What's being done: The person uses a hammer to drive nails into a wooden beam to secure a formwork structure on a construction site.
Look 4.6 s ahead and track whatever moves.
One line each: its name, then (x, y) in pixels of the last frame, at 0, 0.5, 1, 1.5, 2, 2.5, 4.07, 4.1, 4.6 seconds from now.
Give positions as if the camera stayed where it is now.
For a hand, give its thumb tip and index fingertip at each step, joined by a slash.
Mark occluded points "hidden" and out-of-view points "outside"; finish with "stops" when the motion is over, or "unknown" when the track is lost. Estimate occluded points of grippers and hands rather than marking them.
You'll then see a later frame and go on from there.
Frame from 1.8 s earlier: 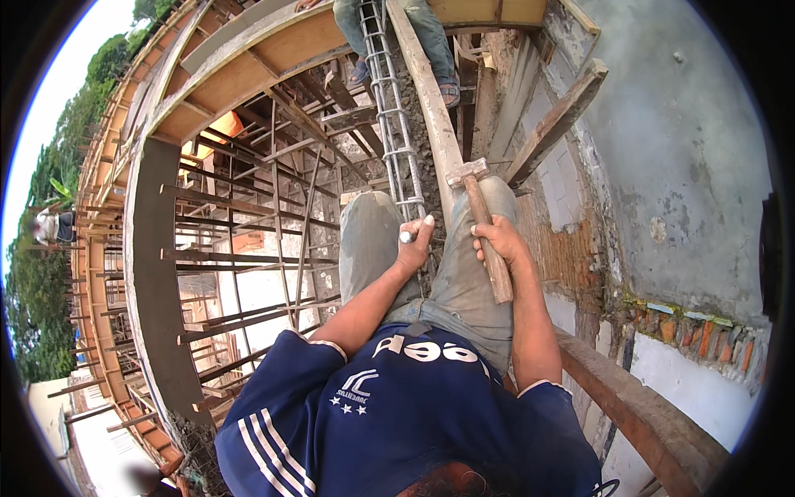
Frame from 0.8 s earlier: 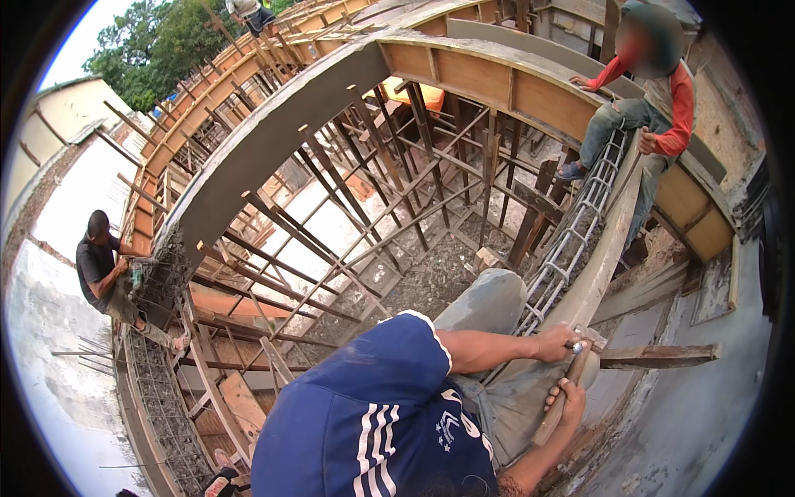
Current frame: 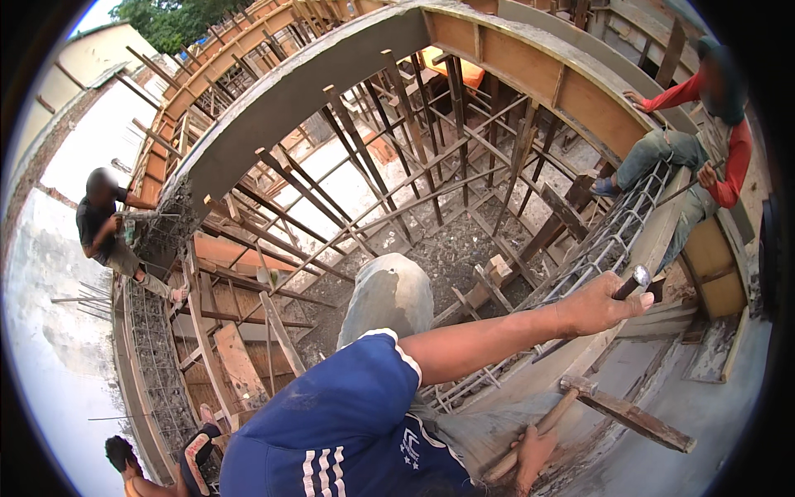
long steel chisel: (590, 316) (572, 217) (490, 297) (450, 311) (446, 316) (444, 292) (474, 293) (474, 293) (461, 287)
left hand: (649, 299)/(616, 312) (620, 181)/(600, 223) (503, 218)/(498, 255) (443, 269)/(444, 284) (439, 270)/(440, 287) (432, 240)/(434, 258) (486, 256)/(485, 270) (482, 256)/(482, 270) (464, 233)/(469, 246)
right hand: (532, 429)/(540, 426) (531, 437)/(542, 434) (534, 428)/(534, 429) (533, 427)/(531, 428) (534, 429)/(533, 431) (537, 433)/(537, 435) (546, 436)/(545, 439) stops

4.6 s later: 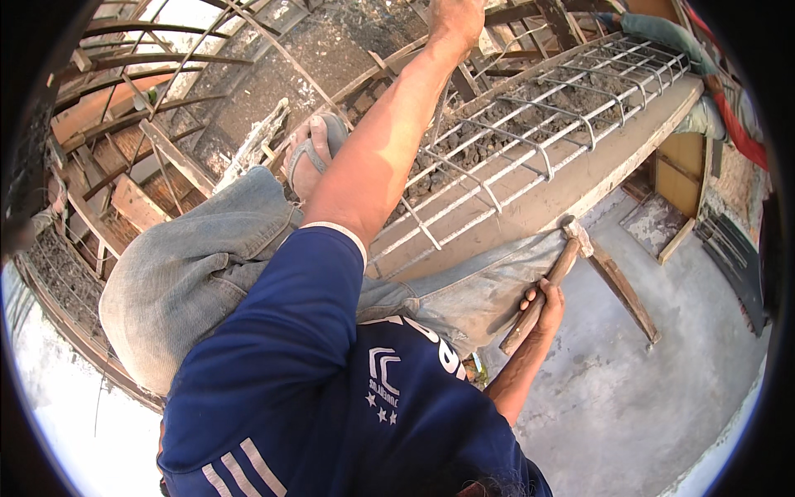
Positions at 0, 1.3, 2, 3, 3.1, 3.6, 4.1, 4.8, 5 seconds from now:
long steel chisel: (450, 62) (411, 53) (404, 81) (365, 93) (370, 85) (388, 93) (410, 102) (374, 88) (374, 103)
left hand: outside/(470, 8) outside outside/(406, 3) (350, 16)/(348, 46) (350, 5)/(347, 36) (383, 19)/(374, 46) (407, 11)/(396, 52) outside/(319, 27) (331, 29)/(335, 55)

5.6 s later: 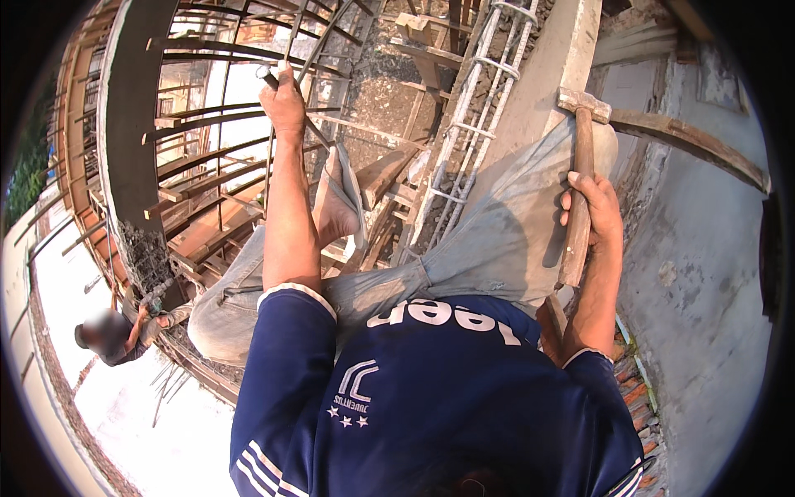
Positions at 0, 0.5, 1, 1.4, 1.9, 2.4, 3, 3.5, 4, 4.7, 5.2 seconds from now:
wooden-handled sledge hammer: (583, 175) (583, 179) (590, 174) (591, 175) (633, 123) (554, 81) (476, 100) (586, 145) (646, 138) (574, 93) hidden
long steel chisel: (302, 117) (342, 68) outside (471, 6) outside (420, 17) (434, 34) (467, 16) (470, 33) (495, 14) (501, 19)
left hand: (280, 64)/(293, 86) (272, 34)/(299, 57) outside outside outside outside outside/(467, 20) outside/(509, 6) (513, 3)/(502, 28) outside/(529, 0) outside/(535, 4)
right hand: (573, 172)/(571, 178) (574, 175)/(573, 179) (583, 176)/(582, 183) (588, 178)/(584, 183) (592, 134)/(611, 110) (514, 127)/(540, 103) (448, 156)/(476, 104) (527, 185)/(568, 137) (590, 163)/(622, 87) (555, 98)/(568, 94) unknown

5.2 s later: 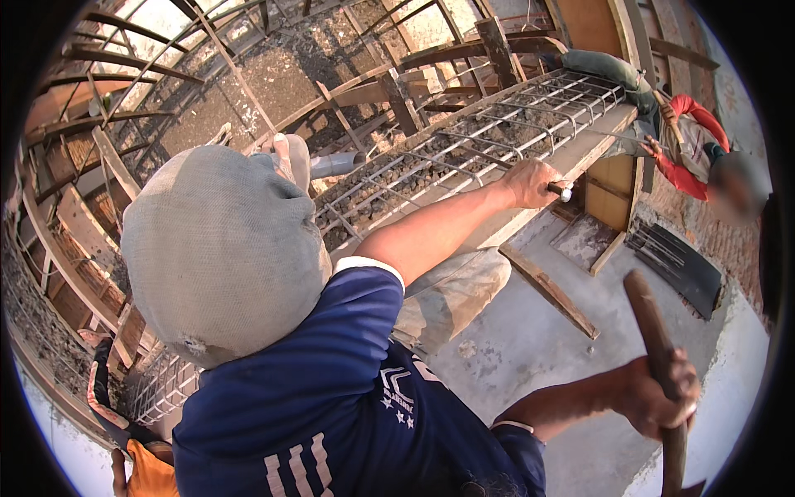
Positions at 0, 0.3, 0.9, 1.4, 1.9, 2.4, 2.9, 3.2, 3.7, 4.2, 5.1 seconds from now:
wooden-handled sledge hammer: (671, 404) (595, 293) (529, 284) (564, 268) (461, 323) (464, 318) (502, 321) (552, 325) (518, 298) (604, 339) (573, 302)
long steel chisel: (522, 174) (506, 170) (501, 164) (506, 167) (485, 184) (516, 177) (513, 178) (550, 169) (406, 89) (463, 155) (451, 171)
left hand: (558, 194)/(551, 189) (547, 188)/(538, 187) (551, 181)/(534, 181) (551, 173)/(533, 177) (533, 204)/(511, 203) (564, 195)/(543, 199) (571, 203)/(547, 208) (648, 185)/(615, 187) (413, 45)/(424, 65) (502, 136)/(478, 152) (481, 153)/(468, 173)
right hand: (678, 389)/(671, 384) (572, 296)/(577, 292) (513, 288)/(519, 286) (563, 274)/(565, 278) (442, 334)/(445, 333) (447, 324)/(449, 324) (479, 324)/(481, 324) (513, 328)/(519, 325) (477, 312)/(482, 310) (548, 333)/(566, 321) (520, 266)/(531, 272)

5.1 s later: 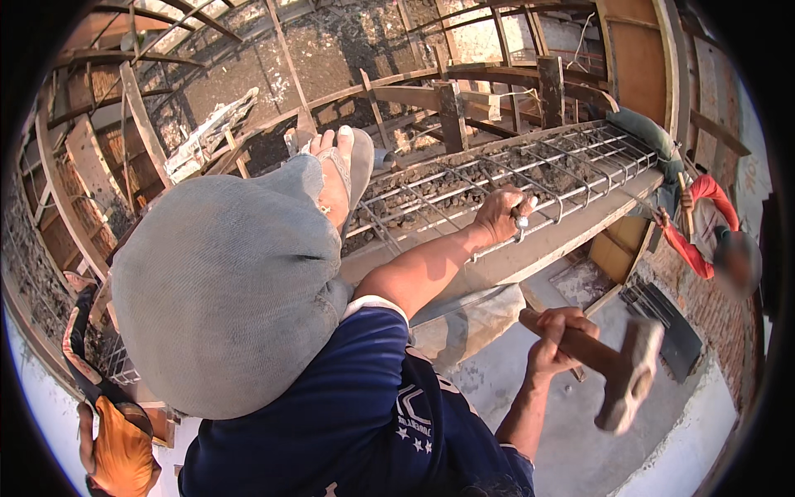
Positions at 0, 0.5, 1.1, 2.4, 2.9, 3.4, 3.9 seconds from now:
wooden-handled sledge hammer: (594, 353) (662, 437) (674, 339) (456, 348) (466, 344) stops
long steel chisel: (499, 205) (524, 189) (524, 191) (533, 167) (545, 146) (496, 129) (479, 117)
left hand: (532, 196)/(514, 210) (557, 188)/(545, 194) (557, 196)/(544, 199) (560, 172)/(544, 173) (582, 143)/(559, 151) (517, 84)/(505, 104) (498, 75)/(491, 93)
right hand: (557, 315)/(565, 322) (659, 415)/(669, 406) (641, 341)/(642, 338) (442, 358)/(443, 356) (453, 355)/(452, 353) stops

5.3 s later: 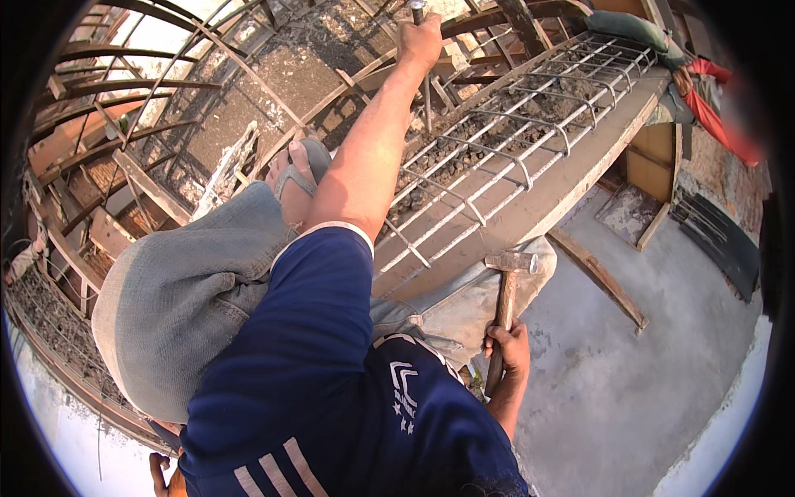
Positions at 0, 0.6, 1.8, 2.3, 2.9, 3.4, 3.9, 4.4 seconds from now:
long steel chisel: (422, 65) (464, 63) (461, 74) (465, 69) (469, 69) (472, 72) (470, 72) (462, 80)
left hand: (437, 17)/(432, 32) (473, 27)/(472, 12) (478, 35)/(468, 50) (485, 35)/(476, 53) (496, 31)/(486, 46) (497, 43)/(487, 59) (493, 41)/(485, 54) (481, 57)/(478, 54)

